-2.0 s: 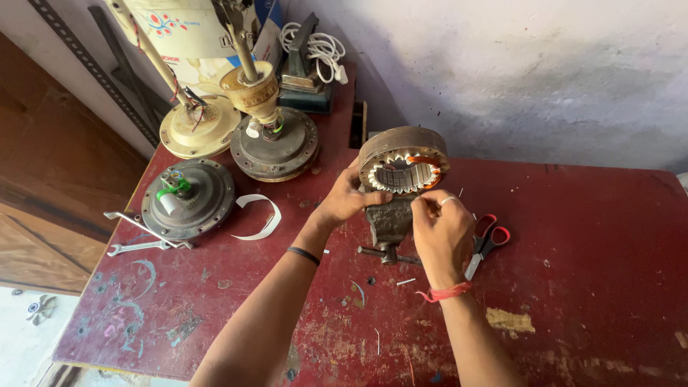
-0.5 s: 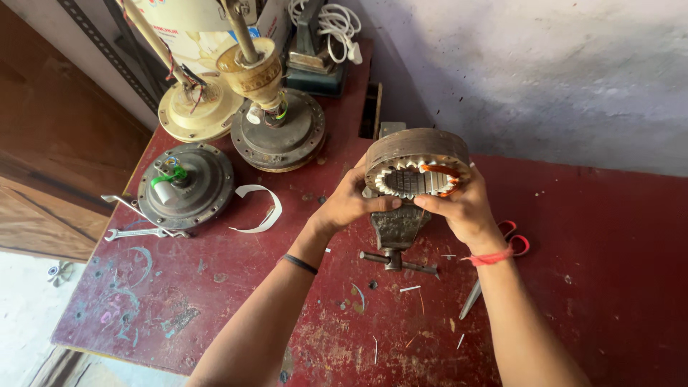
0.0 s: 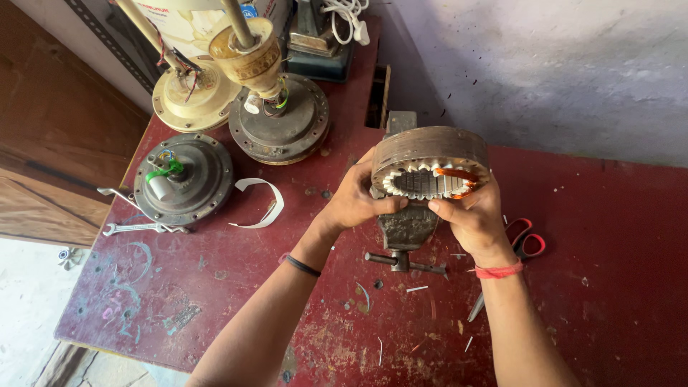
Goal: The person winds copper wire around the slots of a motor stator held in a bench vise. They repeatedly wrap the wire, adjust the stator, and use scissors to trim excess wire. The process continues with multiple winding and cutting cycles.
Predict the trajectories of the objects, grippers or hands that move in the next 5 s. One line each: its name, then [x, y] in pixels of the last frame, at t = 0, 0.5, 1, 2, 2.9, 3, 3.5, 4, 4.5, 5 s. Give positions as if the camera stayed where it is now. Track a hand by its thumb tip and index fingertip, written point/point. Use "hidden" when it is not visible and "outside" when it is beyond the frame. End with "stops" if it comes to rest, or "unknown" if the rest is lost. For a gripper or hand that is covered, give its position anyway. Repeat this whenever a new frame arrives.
red and black scissors: [499, 269] [499, 269] [499, 269] [549, 252] [496, 176] [488, 177] [466, 244] [471, 192] [456, 199] [479, 234]
left hand: [403, 205]/[410, 159] [403, 207]/[406, 148] [401, 205]/[401, 148] [399, 199]/[405, 154] [400, 201]/[413, 163] [399, 201]/[411, 162] [401, 198]/[413, 168] [406, 198]/[406, 149] [405, 195]/[402, 144] [406, 196]/[409, 157]
right hand: [433, 206]/[438, 168] [429, 206]/[442, 161] [425, 211]/[440, 166] [520, 267]/[511, 269] [451, 186]/[448, 185] [446, 188]/[442, 185] [430, 225]/[436, 221] [439, 209]/[432, 204] [453, 211]/[430, 204] [468, 241]/[445, 218]

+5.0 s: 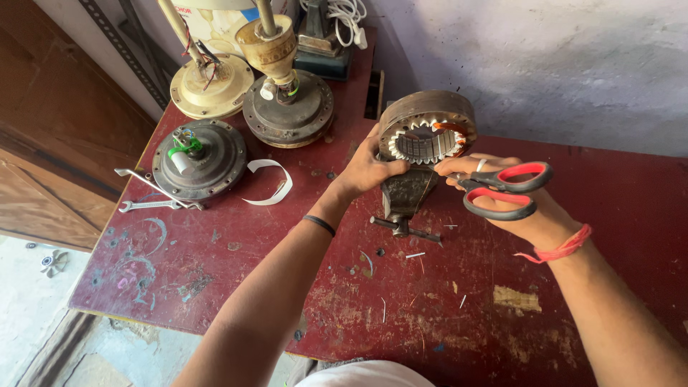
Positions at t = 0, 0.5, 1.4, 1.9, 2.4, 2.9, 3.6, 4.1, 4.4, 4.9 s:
red and black scissors: [471, 182] [520, 217] [494, 245] stops
thin copper wire strand: [425, 188] [425, 188] [428, 176] [436, 184] [438, 172] [430, 216] [429, 199] [410, 251] [416, 266] [440, 165]
left hand: [407, 165]/[410, 135] [406, 167]/[407, 128] [407, 174]/[406, 125] [408, 172]/[408, 125] [405, 171]/[407, 137] [403, 172]/[406, 137] [403, 175]/[402, 132] [420, 205]/[430, 185] [423, 204]/[429, 188] [416, 189]/[409, 176]
right hand: [462, 190]/[443, 169] [503, 225]/[495, 227] [428, 170]/[443, 125] [434, 167]/[454, 128] [434, 176]/[442, 169] [439, 279]/[436, 279] [431, 228]/[451, 207] [404, 272]/[402, 269] [422, 300]/[418, 297] [445, 162]/[449, 171]

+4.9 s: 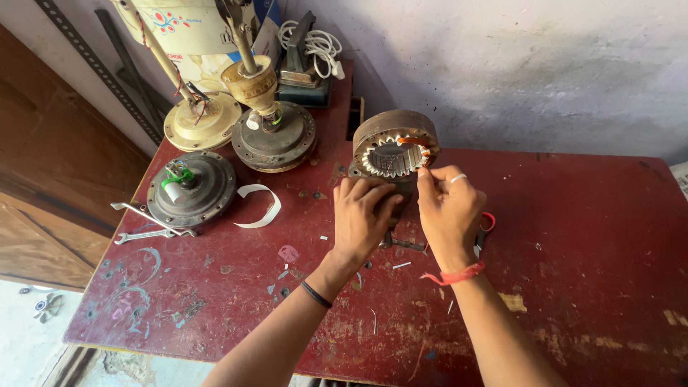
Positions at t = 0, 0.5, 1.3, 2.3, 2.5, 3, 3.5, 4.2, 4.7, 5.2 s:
thin copper wire strand: [418, 172] [415, 163] [411, 183] [415, 186] [415, 184] [415, 181] [415, 180] [411, 206] stops
left hand: [399, 196]/[392, 185] [345, 123]/[378, 142] [356, 134]/[380, 148] [392, 183]/[395, 149] [390, 183]/[395, 159] [391, 183]/[393, 144] [391, 181]/[388, 143] [395, 184]/[388, 140] [394, 183]/[393, 150] [390, 184]/[388, 136]
right hand: [422, 170]/[426, 178] [414, 166]/[418, 175] [409, 189]/[417, 183] [414, 196]/[416, 194] [412, 196]/[416, 193] [412, 191]/[415, 187] [415, 188]/[419, 185] [419, 185]/[456, 152] [408, 178]/[418, 141] [410, 179]/[422, 140]

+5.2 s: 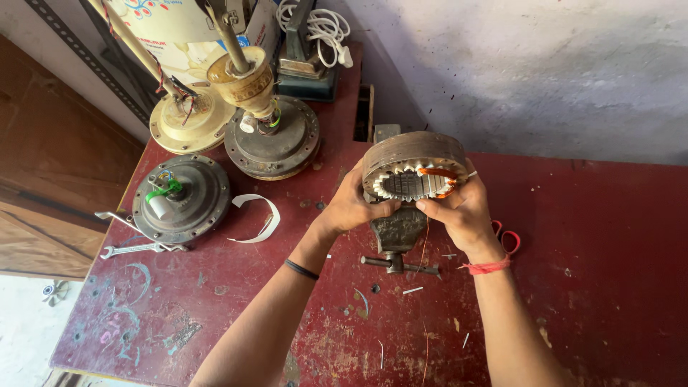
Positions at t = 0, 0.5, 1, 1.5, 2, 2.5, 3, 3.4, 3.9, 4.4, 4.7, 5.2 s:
thin copper wire strand: [426, 236] [427, 248] [429, 232] [431, 256] [421, 242] [419, 242] [427, 244] [422, 247] [424, 251] [421, 242] [423, 243] [428, 215]
left hand: [396, 208]/[395, 150] [398, 209]/[400, 166] [395, 207]/[394, 162] [393, 205]/[391, 161] [398, 210]/[396, 162] [397, 205]/[397, 163] [397, 207]/[397, 163] [396, 205]/[397, 164] [397, 204]/[393, 156] [396, 203]/[397, 160] [397, 205]/[398, 165] [397, 202]/[398, 159]
right hand: [420, 204]/[435, 156] [423, 211]/[448, 182] [433, 249]/[433, 247] [441, 311]/[446, 304] [418, 212]/[444, 143] [416, 205]/[430, 155] [417, 204]/[431, 156] [416, 206]/[430, 155] [420, 205]/[424, 154] [425, 203]/[429, 151] [424, 208]/[445, 151] [426, 221]/[433, 213]

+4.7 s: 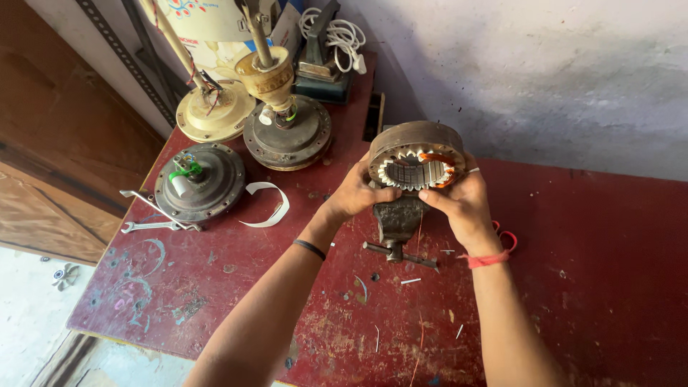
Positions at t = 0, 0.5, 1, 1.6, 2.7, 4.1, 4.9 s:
thin copper wire strand: [420, 228] [426, 204] [427, 269] [423, 193] [414, 225] [407, 231] [435, 195]
left hand: [399, 195]/[403, 160] [399, 191]/[402, 153] [399, 193]/[404, 163] [396, 190]/[398, 154] [379, 203]/[365, 158] [405, 219]/[403, 211] [404, 217]/[401, 210]
right hand: [423, 195]/[445, 146] [424, 210]/[431, 202] [432, 364]/[427, 369] [420, 192]/[427, 190] [396, 269]/[424, 250] [407, 249]/[401, 252] [438, 207]/[427, 210]

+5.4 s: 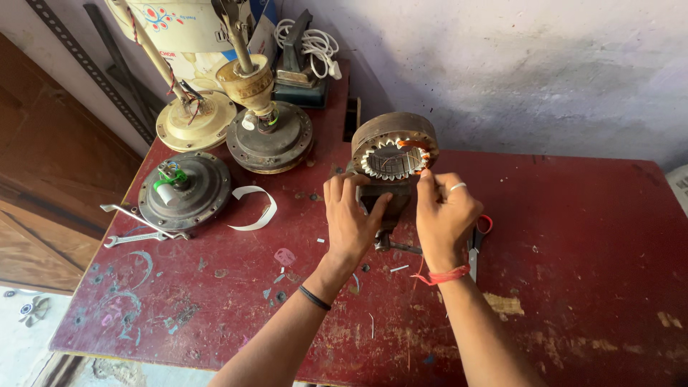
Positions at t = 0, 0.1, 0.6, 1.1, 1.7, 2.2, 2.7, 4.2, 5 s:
thin copper wire strand: [424, 170] [421, 170] [416, 166] [412, 163] [392, 189] [386, 186] [385, 185] [408, 168] [407, 181]
left hand: [387, 196]/[365, 178] [389, 196]/[364, 178] [336, 115]/[376, 142] [367, 106]/[403, 138] [360, 105]/[395, 137] [347, 134]/[388, 136] [383, 193]/[389, 143] [388, 188]/[390, 154] [390, 192]/[389, 154]
right hand: [426, 172]/[429, 184] [422, 171]/[426, 185] [416, 167]/[418, 183] [414, 165]/[416, 175] [393, 192]/[396, 188] [386, 193]/[392, 184] [386, 188]/[390, 180] [408, 170]/[411, 167] [407, 184]/[411, 177]

